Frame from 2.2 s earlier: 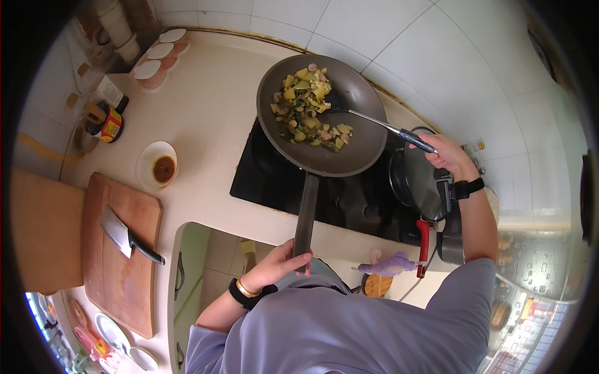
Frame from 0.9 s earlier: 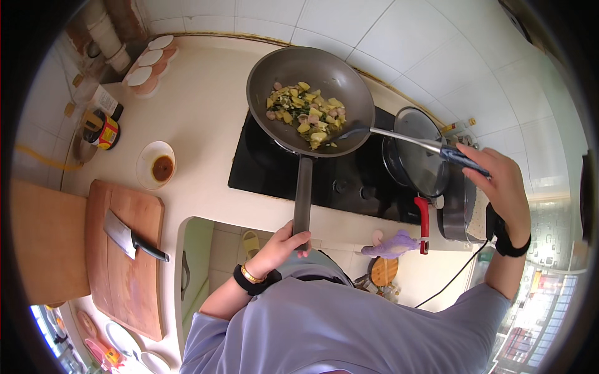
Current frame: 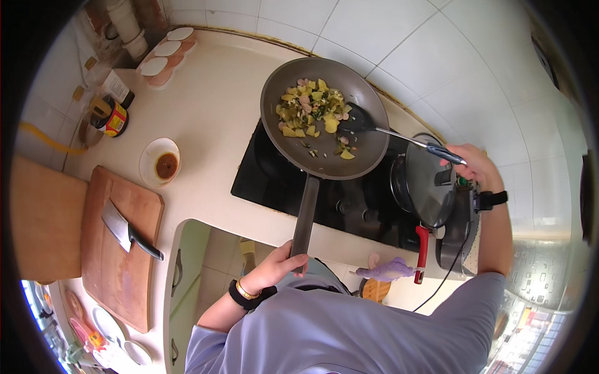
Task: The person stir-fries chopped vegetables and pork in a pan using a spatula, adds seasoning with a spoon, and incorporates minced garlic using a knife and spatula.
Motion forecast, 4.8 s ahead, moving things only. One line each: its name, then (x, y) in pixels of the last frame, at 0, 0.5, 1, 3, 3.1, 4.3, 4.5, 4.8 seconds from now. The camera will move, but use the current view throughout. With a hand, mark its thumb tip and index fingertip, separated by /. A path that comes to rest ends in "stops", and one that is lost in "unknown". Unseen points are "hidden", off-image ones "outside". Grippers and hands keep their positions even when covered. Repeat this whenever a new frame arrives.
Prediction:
black spatula with steel shaft: (398, 136) (382, 106) (356, 109) (353, 148) stops
chopped vegetables and pork: (312, 110) (300, 117) (309, 127) (322, 110) stops
white oval seasoning box lid: (153, 66) (153, 66) (153, 66) (153, 66) (153, 66) (145, 57) stops
left hand: (306, 255)/(305, 258) (308, 256)/(307, 257) (309, 254)/(307, 256) (190, 271)/(211, 265) (188, 271)/(209, 265) (154, 258)/(171, 254) (153, 257)/(169, 252) (150, 255)/(167, 250)
right hand: (448, 144)/(447, 164) (453, 123)/(451, 132) (426, 134)/(423, 116) (231, 254)/(246, 215) (173, 229)/(190, 197) (167, 68)/(160, 52) (170, 66)/(161, 58) (175, 69)/(171, 65)

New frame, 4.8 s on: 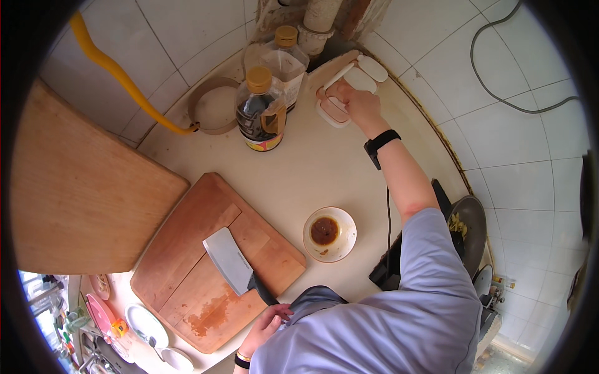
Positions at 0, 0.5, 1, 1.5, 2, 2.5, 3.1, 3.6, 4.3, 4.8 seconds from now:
small white seasoning spoon: hidden (338, 103) (348, 99) (358, 99) (358, 99) (371, 104) (499, 280) (497, 264) (505, 196) hidden
left hand: (281, 316)/(289, 307) (278, 317)/(287, 306) (275, 319)/(284, 307) (274, 325)/(282, 311) (273, 329)/(281, 314) (275, 331)/(284, 315) (295, 342)/(304, 326) (299, 343)/(307, 326) (286, 336)/(298, 319) (268, 337)/(279, 317)
right hand: (348, 105)/(344, 95) (347, 104)/(341, 92) (358, 103)/(358, 101) (368, 104)/(368, 101) (368, 104)/(365, 99) (388, 113)/(387, 111) (508, 289)/(509, 284) (505, 273)/(505, 270) (512, 210)/(510, 199) (353, 91)/(359, 83)

